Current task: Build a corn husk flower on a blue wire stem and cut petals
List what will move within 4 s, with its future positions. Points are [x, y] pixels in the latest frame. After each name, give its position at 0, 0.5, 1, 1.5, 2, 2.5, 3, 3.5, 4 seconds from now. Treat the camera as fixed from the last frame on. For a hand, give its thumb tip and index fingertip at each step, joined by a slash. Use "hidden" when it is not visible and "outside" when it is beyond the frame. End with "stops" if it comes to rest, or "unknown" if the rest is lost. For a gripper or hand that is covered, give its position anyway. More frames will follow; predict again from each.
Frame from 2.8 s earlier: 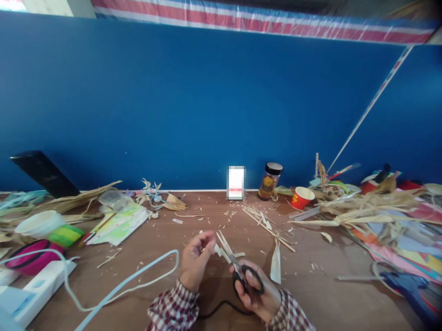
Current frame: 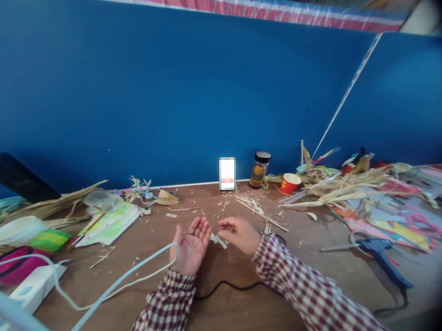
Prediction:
left hand: [184, 224]/[196, 218] [187, 223]/[202, 219] [187, 223]/[208, 213] [187, 224]/[208, 213] [183, 224]/[201, 212] [182, 224]/[202, 212] stops
right hand: [220, 231]/[219, 225] [223, 215]/[224, 219] [212, 225]/[211, 228] [216, 217]/[216, 220] [237, 205]/[239, 217] [221, 227]/[217, 230] [221, 226]/[221, 232] [222, 229]/[230, 238] [202, 251]/[214, 256]

